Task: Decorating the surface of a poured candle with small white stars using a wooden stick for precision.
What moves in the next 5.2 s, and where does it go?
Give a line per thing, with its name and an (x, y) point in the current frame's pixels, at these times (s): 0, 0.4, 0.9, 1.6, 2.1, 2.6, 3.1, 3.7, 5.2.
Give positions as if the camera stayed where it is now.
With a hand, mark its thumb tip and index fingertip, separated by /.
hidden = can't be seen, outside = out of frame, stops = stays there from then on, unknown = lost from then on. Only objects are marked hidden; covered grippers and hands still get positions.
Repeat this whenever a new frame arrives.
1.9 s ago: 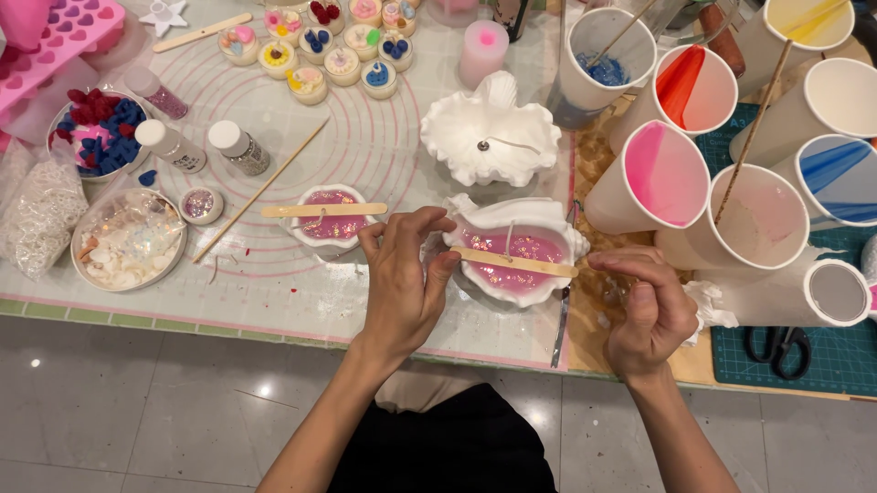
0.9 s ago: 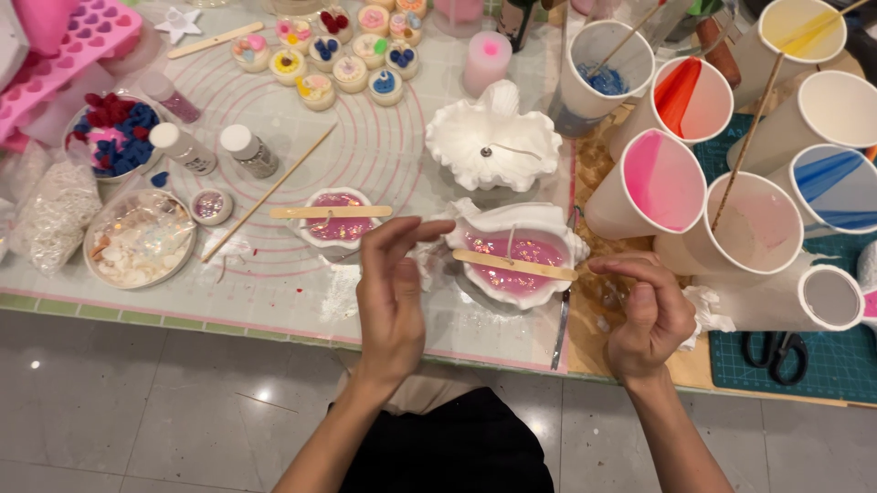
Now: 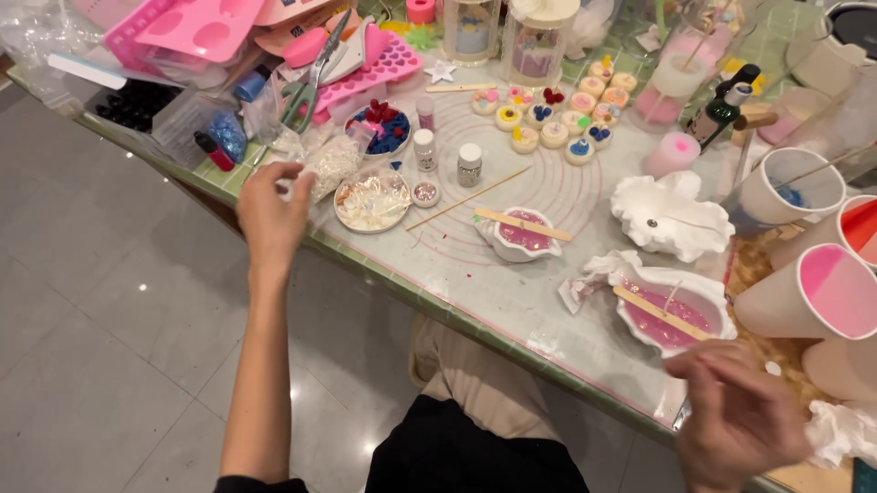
clear plastic bag of white decorations: (329, 162) (314, 153) (445, 392) (509, 405) (540, 416) (564, 376) (575, 371) (573, 367) (594, 414)
left hand: (308, 173)/(301, 172) (302, 161)/(300, 160) (409, 361)/(409, 360) (514, 397)/(498, 399) (509, 398)/(498, 398) (560, 363)/(562, 349) (569, 367)/(572, 354) (569, 380)/(577, 368) (559, 319)/(564, 306)
right hand: (700, 358)/(712, 358) (619, 354)/(626, 344) (506, 400)/(509, 362) (509, 410)/(515, 408) (517, 463)/(547, 343) (545, 382)/(564, 348) (554, 375)/(573, 343) (553, 378)/(577, 340) (592, 438)/(583, 391)

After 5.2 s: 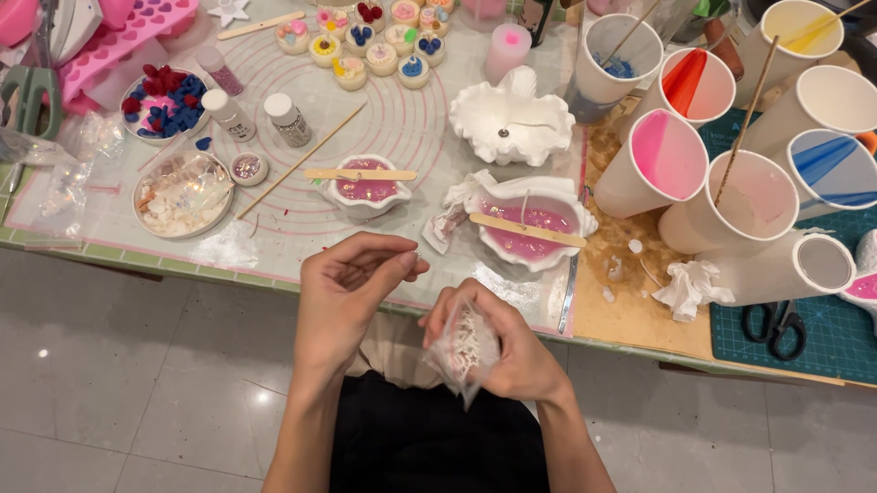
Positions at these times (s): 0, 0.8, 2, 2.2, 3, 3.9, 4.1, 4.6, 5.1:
clear plastic bag of white decorations: (463, 345) (560, 429) (546, 422) (545, 422) (508, 375) (444, 362) (422, 359) (433, 343) (477, 334)
left hand: (409, 260)/(413, 244) (501, 239)/(496, 232) (508, 237)/(501, 230) (507, 238)/(499, 231) (453, 270)/(452, 253) (409, 376)/(433, 347) (376, 365)/(406, 335) (402, 342)/(410, 315) (446, 315)/(461, 290)
right hand: (464, 370)/(448, 326) outside/(530, 413) (541, 490)/(523, 412) (541, 490)/(521, 412) (487, 434)/(495, 371) (414, 388)/(430, 320) (416, 409)/(404, 304) (441, 375)/(435, 307) (461, 368)/(467, 292)

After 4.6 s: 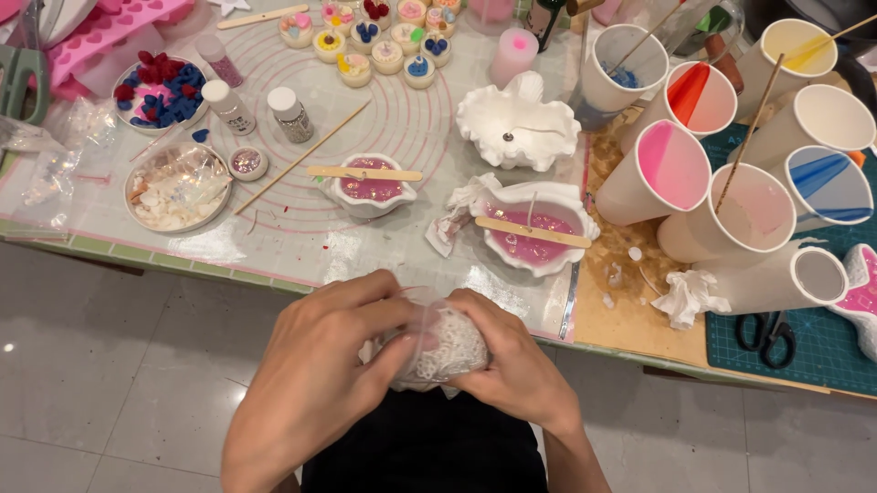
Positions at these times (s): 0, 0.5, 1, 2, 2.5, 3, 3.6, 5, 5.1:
clear plastic bag of white decorations: (438, 344) (484, 336) (490, 338) (552, 343) (656, 294) (595, 311) (582, 313) (632, 273) (631, 273)
left hand: (411, 342)/(419, 315) (459, 316)/(472, 292) (477, 326)/(490, 303) (505, 303)/(506, 302) (527, 292)/(525, 289) (595, 292)/(595, 273) (560, 299)/(576, 285) (557, 194)/(559, 186) (553, 192)/(557, 188)
right hand: (443, 376)/(439, 307) (464, 369)/(471, 293) (479, 363)/(478, 288) (541, 380)/(529, 313) (633, 306)/(632, 255) (570, 330)/(581, 283) (546, 341)/(561, 261) (617, 289)/(628, 265) (617, 290)/(627, 265)

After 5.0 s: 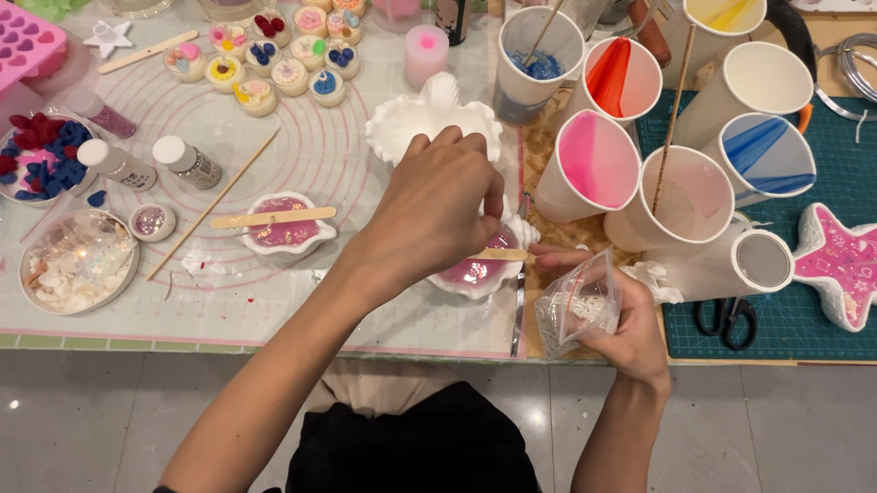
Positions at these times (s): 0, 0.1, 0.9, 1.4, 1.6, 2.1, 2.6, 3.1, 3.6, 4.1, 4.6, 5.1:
clear plastic bag of white decorations: (578, 304) (578, 304) (577, 306) (577, 308) (578, 308) (580, 308) (531, 354) (390, 428) (352, 415) (356, 408) (358, 405) (372, 391)
left hand: (485, 228)/(485, 220) (482, 225)/(485, 221) (490, 238)/(495, 230) (485, 247)/(491, 239) (487, 247)/(490, 239) (488, 249)/(488, 243) (457, 395)/(471, 371) (358, 424)/(380, 394) (307, 409)/(322, 394) (323, 414)/(331, 390) (321, 418)/(333, 390) (307, 404)/(312, 386)
right hand: (564, 325)/(575, 294) (564, 326)/(573, 294) (563, 326)/(571, 295) (563, 328)/(569, 299) (563, 328)/(570, 298) (565, 329)/(570, 297) (516, 367)/(517, 329) (383, 469)/(379, 386) (355, 454)/(349, 383) (359, 443)/(349, 377) (356, 438)/(350, 376) (357, 431)/(352, 362)

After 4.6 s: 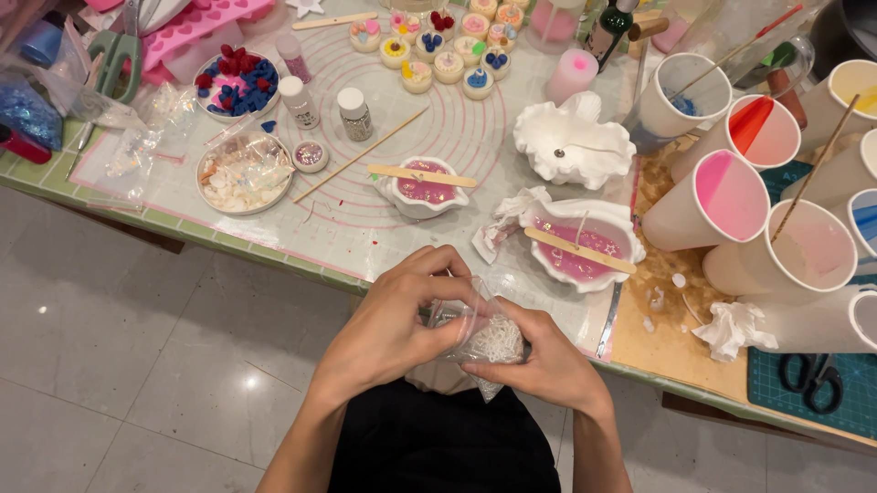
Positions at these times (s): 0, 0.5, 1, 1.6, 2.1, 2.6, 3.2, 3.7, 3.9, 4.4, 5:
clear plastic bag of white decorations: (486, 337) (486, 335) (507, 330) (470, 315) (450, 293) (469, 286) stops
tiny white star-like decoration: hidden hidden (458, 283) (439, 276) (418, 257) (423, 127) (428, 139) stops
left hand: (473, 330)/(484, 311) (470, 312)/(473, 300) (448, 290)/(450, 285) (430, 280)/(428, 276) (402, 254)/(398, 240) (415, 128)/(414, 122) (415, 140)/(417, 134) stops
right hand: (466, 371)/(468, 318) (467, 366)/(472, 306) (495, 334)/(490, 312) (463, 309)/(450, 290) (446, 295)/(428, 274) (455, 280)/(452, 275) stops

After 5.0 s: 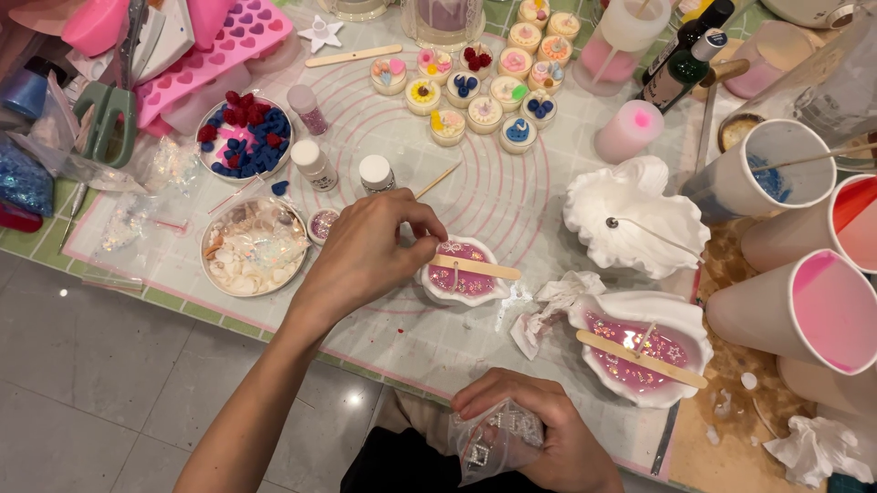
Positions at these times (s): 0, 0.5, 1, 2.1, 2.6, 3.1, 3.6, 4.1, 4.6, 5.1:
clear plastic bag of white decorations: (496, 440) (484, 429) (471, 455) (468, 489) outside (449, 481) (454, 492) (454, 486) (437, 477) (453, 488)
left hand: (429, 248)/(435, 240) (433, 443)/(443, 424) (445, 458)/(448, 440) outside (439, 470)/(459, 451) (404, 451)/(435, 448) (407, 477)/(440, 469) outside/(448, 479) (399, 487)/(423, 463) outside/(462, 489)
right hand: (476, 434)/(473, 417) (468, 432)/(458, 385) (436, 491)/(449, 396) outside/(467, 386) outside/(471, 377) outside/(452, 423) outside/(449, 428) outside/(458, 447) outside/(469, 411) (498, 454)/(477, 413)

